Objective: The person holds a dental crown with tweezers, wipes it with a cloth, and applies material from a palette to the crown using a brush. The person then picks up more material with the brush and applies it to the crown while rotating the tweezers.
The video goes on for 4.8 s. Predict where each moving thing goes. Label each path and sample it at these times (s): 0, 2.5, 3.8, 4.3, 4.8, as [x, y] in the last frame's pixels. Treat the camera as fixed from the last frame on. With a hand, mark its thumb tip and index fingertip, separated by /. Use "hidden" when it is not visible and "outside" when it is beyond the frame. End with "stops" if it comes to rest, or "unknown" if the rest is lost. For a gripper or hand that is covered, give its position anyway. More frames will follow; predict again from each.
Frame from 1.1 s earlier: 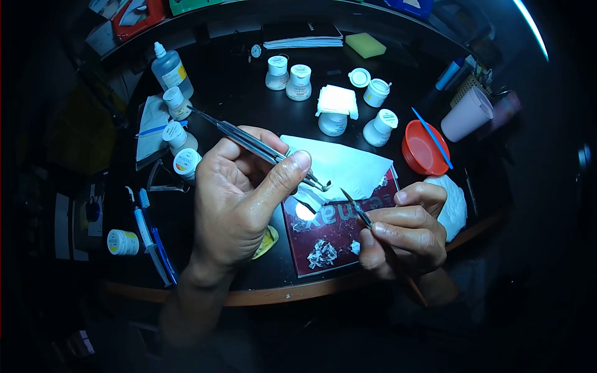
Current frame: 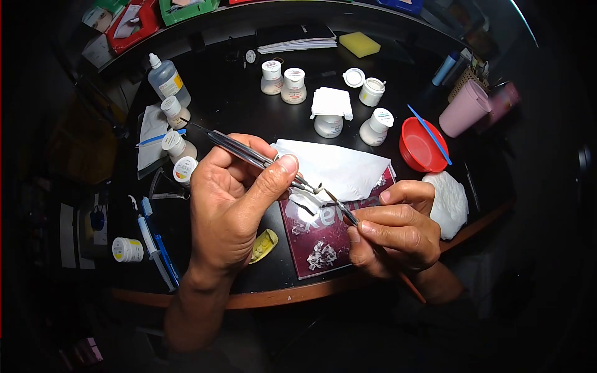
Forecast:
metal tweezers: [248, 155] [234, 143] [248, 153] stops
fine brush with wooden handle: [353, 219] [352, 236] [347, 217] stops
small white dental crown: [318, 189] [296, 178] [315, 188] stops
left hand: [290, 164]/[275, 149] [273, 153]/[264, 139] [288, 162]/[273, 150] stops
right hand: [347, 229]/[360, 225] [320, 238]/[323, 232] [344, 233]/[351, 222] stops

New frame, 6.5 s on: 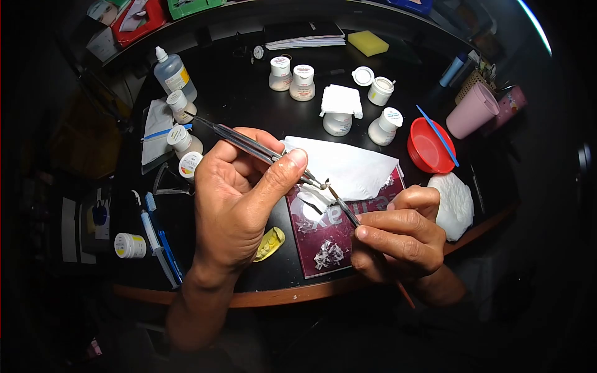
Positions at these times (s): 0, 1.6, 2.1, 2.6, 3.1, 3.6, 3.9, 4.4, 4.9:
metal tweezers: [255, 148] hidden hidden hidden [263, 147] [269, 150] [267, 149] stops
fine brush with wooden handle: [355, 222] [356, 252] [355, 252] [352, 247] [385, 224] [373, 218] [368, 217] [367, 218] [367, 222]
small white dental crown: [326, 185] hidden hidden hidden [332, 168] [337, 178] [335, 179] stops
right hand: [352, 242]/[357, 231] [339, 243]/[332, 239] [335, 242]/[330, 239] [331, 242]/[328, 235] [382, 243]/[394, 232] [367, 241]/[379, 228] [364, 238]/[377, 228] [362, 239]/[373, 229] [360, 244]/[370, 233]

